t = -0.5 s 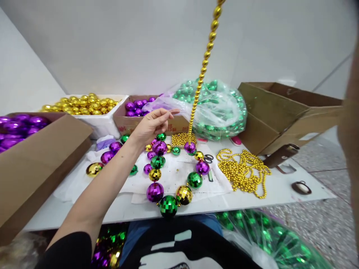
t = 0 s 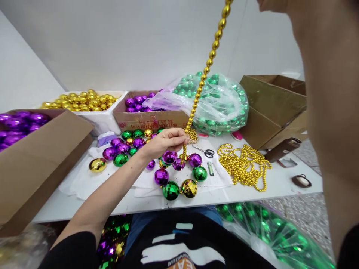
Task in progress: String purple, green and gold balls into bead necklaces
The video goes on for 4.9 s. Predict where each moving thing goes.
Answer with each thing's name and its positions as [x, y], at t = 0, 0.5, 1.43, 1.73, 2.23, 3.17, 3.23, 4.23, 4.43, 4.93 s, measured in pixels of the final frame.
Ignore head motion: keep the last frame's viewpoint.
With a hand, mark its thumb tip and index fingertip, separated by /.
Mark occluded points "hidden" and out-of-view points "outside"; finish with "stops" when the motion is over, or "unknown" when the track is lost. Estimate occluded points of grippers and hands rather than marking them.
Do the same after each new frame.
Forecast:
purple, green and gold ball necklace: [179, 168] [176, 168] [188, 165] [186, 163] [184, 162] [184, 163] [183, 162] [174, 168] stops
black-handled scissors: [205, 152] [205, 152] [205, 152] [205, 152] [206, 147] [211, 143] [214, 147] [208, 155] stops
left hand: [188, 138]/[184, 143] [170, 129]/[168, 133] [183, 142]/[180, 144] [188, 146]/[185, 149] [180, 144]/[179, 147] [175, 140]/[174, 143] [174, 139]/[173, 143] [166, 147]/[165, 150] [164, 148]/[164, 151] [167, 149]/[165, 153]

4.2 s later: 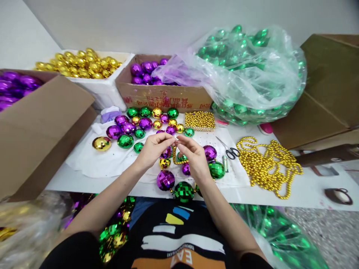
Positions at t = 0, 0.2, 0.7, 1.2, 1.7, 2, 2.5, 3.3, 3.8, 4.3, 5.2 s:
left hand: [177, 139]/[176, 143] [174, 140]/[174, 143] [178, 142]/[175, 146] [183, 152]/[179, 156] [179, 155]/[179, 152] [178, 157]/[179, 152] [178, 148]/[177, 150] [181, 151]/[176, 151] [175, 143]/[170, 144] [183, 150]/[180, 153] [180, 163]/[184, 154]
right hand: [177, 145]/[176, 138] [169, 149]/[173, 142] [182, 151]/[183, 153] [187, 152]/[186, 158] [183, 155]/[186, 156] [182, 155]/[184, 159] [184, 152]/[185, 156] [175, 154]/[180, 160] [181, 160]/[182, 162] [182, 161]/[181, 163] [185, 170]/[187, 172]

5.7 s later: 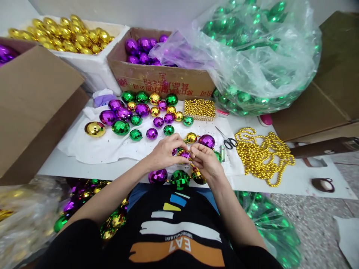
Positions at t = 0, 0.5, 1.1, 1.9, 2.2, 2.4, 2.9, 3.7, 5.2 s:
left hand: [190, 158]/[187, 152] [187, 144]/[181, 151] [184, 153]/[186, 157] [188, 146]/[183, 150] [185, 144]/[187, 146] [185, 149]/[190, 149] [190, 155]/[189, 153] [189, 141]/[183, 145] [153, 144]/[151, 154]
right hand: [191, 148]/[192, 151] [188, 149]/[190, 153] [191, 154]/[195, 156] [192, 156]/[185, 156] [188, 158]/[190, 161] [194, 157]/[194, 159] [190, 154]/[190, 157] [196, 145]/[192, 149] [199, 149]/[201, 151]

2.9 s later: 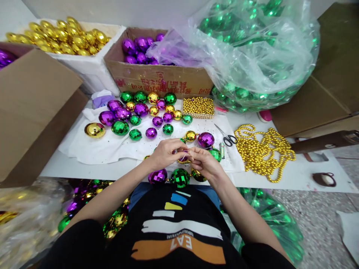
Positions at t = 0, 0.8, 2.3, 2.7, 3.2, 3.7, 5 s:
left hand: [188, 153]/[188, 151] [187, 139]/[182, 143] [151, 142]/[150, 153] [169, 154]/[167, 162] [172, 164]/[171, 168] [176, 168]/[177, 172] [172, 150]/[172, 155]
right hand: [188, 152]/[189, 155] [194, 143]/[191, 147] [197, 146]/[199, 149] [181, 151]/[184, 155] [180, 160]/[181, 165] [180, 169]/[180, 170] [186, 147]/[184, 150]

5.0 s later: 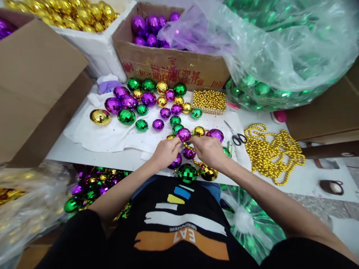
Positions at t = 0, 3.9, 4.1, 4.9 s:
purple, green and gold ball necklace: [188, 152] hidden [177, 129] [168, 150]

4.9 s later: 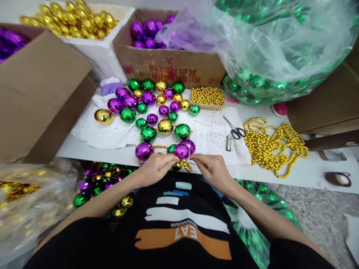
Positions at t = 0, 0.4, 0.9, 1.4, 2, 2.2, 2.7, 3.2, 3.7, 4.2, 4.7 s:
purple, green and gold ball necklace: [165, 142] [165, 145] [165, 148] [164, 151] [163, 155] [162, 154] [161, 154] [163, 153] [166, 151] [171, 152] [172, 152]
left hand: [176, 162]/[180, 164] [174, 165]/[178, 167] [170, 167]/[177, 169] [166, 181]/[171, 183] [163, 187]/[166, 192] [161, 183]/[165, 186] [159, 178]/[176, 172] [164, 176]/[163, 183] [172, 170]/[166, 178] [179, 168]/[183, 170] [182, 168]/[190, 174]
right hand: [194, 160]/[187, 159] [193, 164]/[186, 165] [198, 164]/[187, 165] [191, 181]/[184, 186] [186, 187]/[180, 193] [181, 183]/[178, 190] [184, 180]/[179, 184] [179, 190]/[187, 184] [183, 180]/[194, 178] [191, 165]/[190, 173] [193, 170]/[194, 176]

